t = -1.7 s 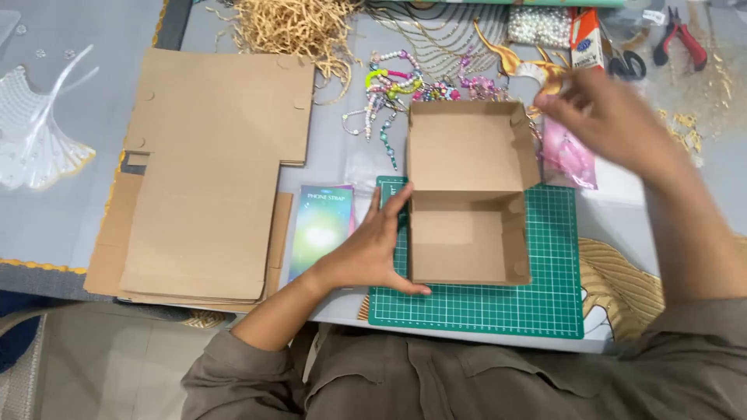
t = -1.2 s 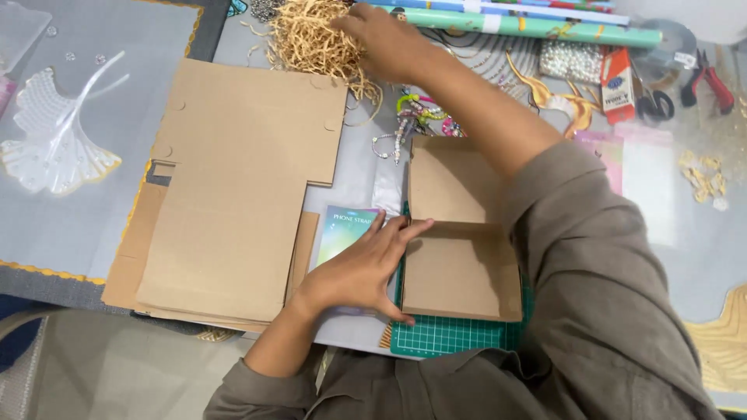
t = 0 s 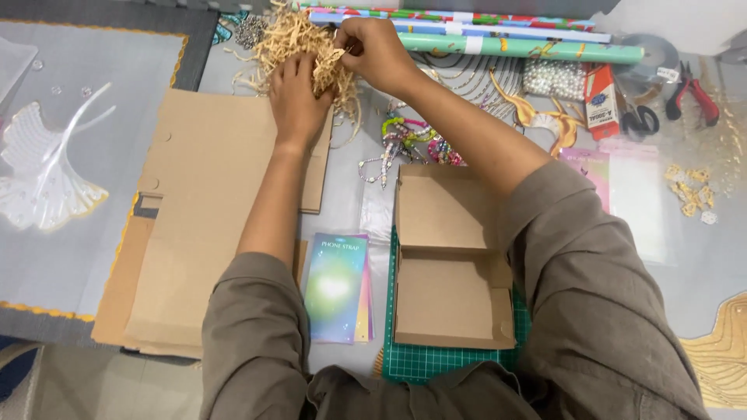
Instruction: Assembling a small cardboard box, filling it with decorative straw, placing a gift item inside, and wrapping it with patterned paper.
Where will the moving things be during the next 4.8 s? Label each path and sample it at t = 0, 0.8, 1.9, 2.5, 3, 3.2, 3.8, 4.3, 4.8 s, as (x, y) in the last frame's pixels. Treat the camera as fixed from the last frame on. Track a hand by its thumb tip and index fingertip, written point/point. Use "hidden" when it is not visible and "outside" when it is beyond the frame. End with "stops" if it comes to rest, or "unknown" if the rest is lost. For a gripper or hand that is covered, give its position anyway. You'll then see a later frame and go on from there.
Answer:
handful of decorative paper straw: (329, 64) (329, 77) (357, 39) (453, 57) (611, 86) (539, 242) (444, 290) (457, 299) (457, 299)
left hand: (330, 90)/(316, 56) (326, 99)/(318, 68) (361, 105)/(330, 40) (323, 82)/(335, 49) (328, 105)/(338, 40) (311, 115)/(308, 73) (428, 295)/(426, 289) (447, 320)/(429, 307) (453, 319)/(438, 306)
right hand: (344, 56)/(342, 51) (339, 74)/(336, 68) (381, 18)/(401, 14) unknown

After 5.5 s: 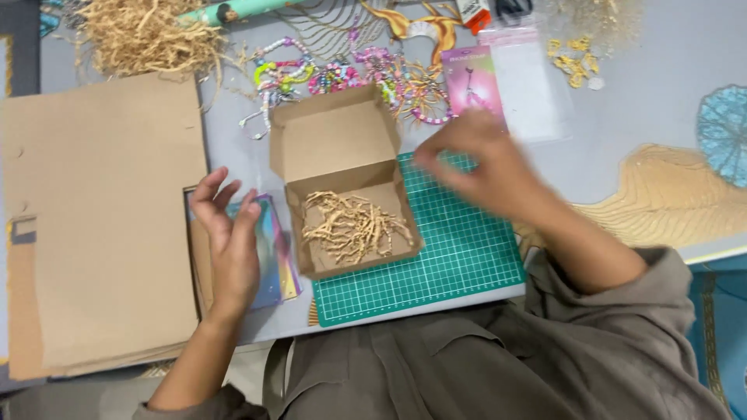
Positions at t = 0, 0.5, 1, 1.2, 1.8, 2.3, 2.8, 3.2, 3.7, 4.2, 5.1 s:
small brown cardboard box: (344, 183) (349, 190) (357, 187) (356, 187) (355, 188) (355, 188) (355, 188) (355, 188) (354, 190) (363, 180) (363, 182)
handful of decorative paper straw: (354, 226) (352, 230) (365, 222) (367, 225) (362, 225) (365, 221) (369, 230) (370, 222) (358, 230) (364, 218) (373, 220)
left hand: (256, 205)/(218, 175) (312, 206)/(276, 175) (401, 288)/(378, 247) (395, 292)/(371, 261) (365, 269)/(351, 259) (370, 260)/(362, 251) (359, 252)/(358, 248) (365, 254)/(355, 252) (317, 234)/(300, 216) (322, 209)/(315, 186) (361, 247)/(357, 244)
right hand: (419, 162)/(415, 158) (386, 220)/(383, 213) (387, 192)/(386, 194) (390, 189)/(384, 188) (396, 210)/(396, 220) (394, 216)/(401, 220) (395, 232)/(398, 237) (399, 207)/(402, 214) (386, 215)/(371, 213) (396, 209)/(382, 207) (403, 225)/(401, 226)

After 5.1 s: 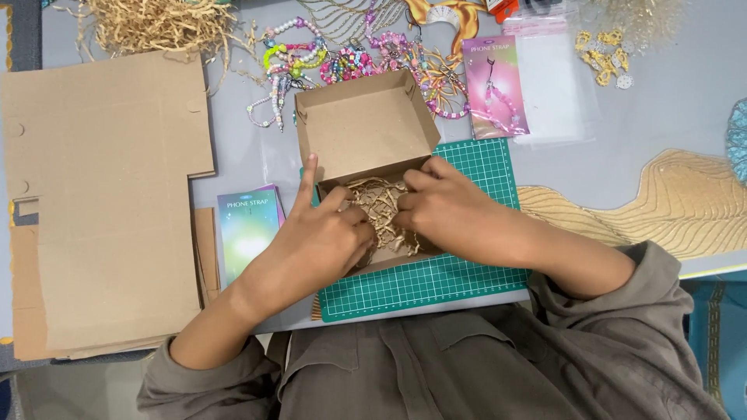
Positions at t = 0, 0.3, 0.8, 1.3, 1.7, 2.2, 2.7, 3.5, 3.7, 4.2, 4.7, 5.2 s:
handful of decorative paper straw: (382, 215) (382, 215) (378, 217) (379, 214) (383, 213) (396, 213) (394, 249) stops
pink phone strap packet: (496, 86) (496, 86) (496, 86) (496, 86) (496, 86) (496, 86) (491, 81) (497, 76) (504, 70) (545, 66) (374, 200) (390, 210)
left hand: (368, 241)/(364, 238) (380, 254)/(376, 247) (365, 226)/(363, 209) (362, 228)/(357, 212) (371, 214)/(364, 197) (384, 211)/(379, 193) (364, 190)/(366, 162) (378, 212)/(371, 204) (375, 194)/(371, 189) (375, 206)/(375, 191) (304, 188)/(301, 151) (328, 203)/(315, 154)
right hand: (412, 221)/(410, 222) (412, 229)/(414, 233) (405, 237)/(416, 228) (407, 202)/(394, 196) (416, 213)/(409, 215) (411, 209)/(408, 207) (472, 103)/(531, 96) (484, 104)/(537, 52) (486, 102)/(535, 65) (579, 62)/(566, 57) (386, 174)/(357, 165) (413, 182)/(379, 179)

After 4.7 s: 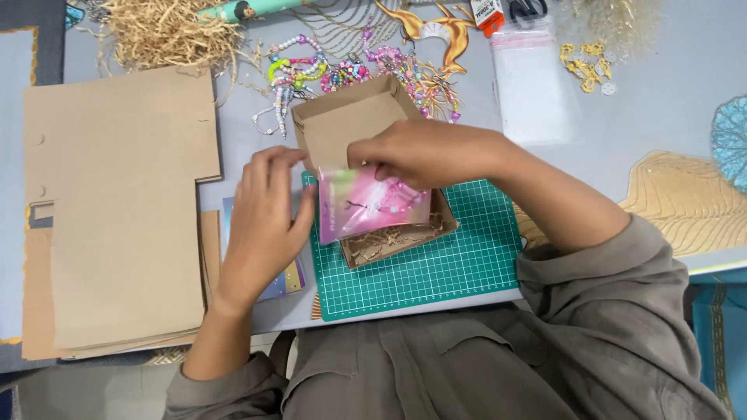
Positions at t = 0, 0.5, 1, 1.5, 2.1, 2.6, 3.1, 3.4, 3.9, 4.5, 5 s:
small brown cardboard box: (369, 168) (377, 171) (377, 175) (374, 171) (384, 170) stops
pink phone strap packet: (373, 202) (389, 214) (385, 214) (391, 212) (392, 213) (393, 214) (385, 214) (386, 210) (388, 211) (385, 209) (393, 209)
left hand: (308, 189)/(305, 155) (330, 205)/(318, 159) (330, 206)/(316, 158) (386, 251)/(375, 238) (391, 269)/(358, 238) (366, 216)/(367, 205) (357, 220)/(357, 195) (364, 218)/(352, 203) (368, 218)/(354, 215) (363, 215)/(355, 216) (297, 143)/(292, 129)
right hand: (384, 176)/(357, 168) (410, 187)/(378, 185) (426, 197)/(410, 193) (429, 208)/(417, 199) (424, 222)/(442, 217) (417, 216)/(417, 202) (417, 236)/(404, 187) (418, 231)/(407, 190) (420, 229)/(413, 204) (409, 227)/(396, 217) (457, 95)/(455, 93)

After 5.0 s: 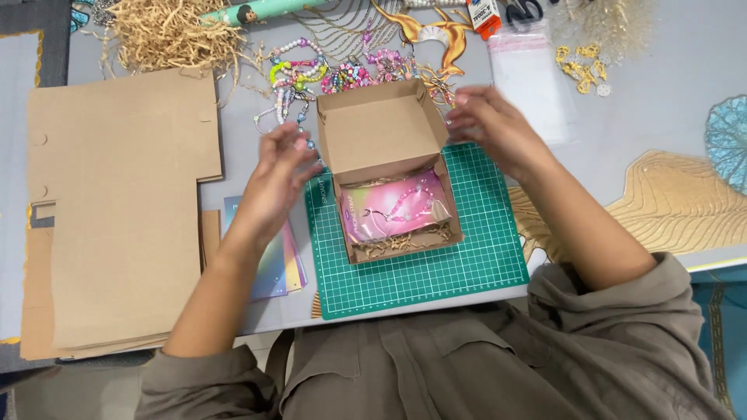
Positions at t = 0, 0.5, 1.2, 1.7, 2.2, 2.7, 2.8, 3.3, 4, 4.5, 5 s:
small brown cardboard box: (388, 173) (393, 180) (401, 198) (398, 196) (399, 197) (400, 198) (399, 198) (396, 202) (367, 206) stops
left hand: (300, 143)/(294, 129) (323, 189)/(310, 140) (341, 199)/(349, 209) (350, 237)/(362, 235) (356, 249)/(364, 240) (359, 242)/(364, 246) (370, 271)/(364, 243) (369, 235)/(332, 171) (325, 172)/(325, 150) (332, 162)/(334, 149) (348, 234)/(342, 196)
right hand: (457, 96)/(454, 95) (455, 163)/(464, 119) (454, 189)/(443, 180) (457, 212)/(443, 207) (463, 220)/(448, 210) (454, 226)/(441, 217) (469, 214)/(445, 213) (439, 218)/(448, 159) (440, 190)/(433, 181) (426, 216)/(416, 207) (391, 269)/(388, 271)

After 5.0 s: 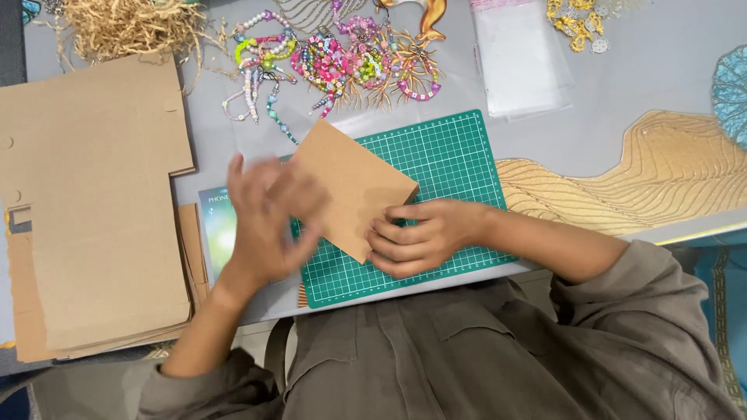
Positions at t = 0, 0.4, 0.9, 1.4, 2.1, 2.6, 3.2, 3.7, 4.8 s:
small brown cardboard box: (349, 189) (335, 177) (334, 158) (333, 151) (345, 168) (356, 178) (363, 184) (355, 186) (417, 167)
left hand: (327, 222)/(317, 182) (370, 251)/(354, 226) (366, 231)/(342, 199) (358, 222)/(337, 183) (380, 234)/(391, 232) (275, 186)/(260, 127) (292, 192)/(287, 152) (275, 194)/(277, 154) (282, 213)/(269, 166)
right hand: (375, 255)/(373, 257) (367, 235)/(356, 233) (360, 204)/(351, 200) (356, 191)/(352, 188) (401, 200)/(391, 184) (429, 148)/(422, 95) (407, 192)/(420, 123) (404, 244)/(419, 112) (464, 220)/(482, 96)

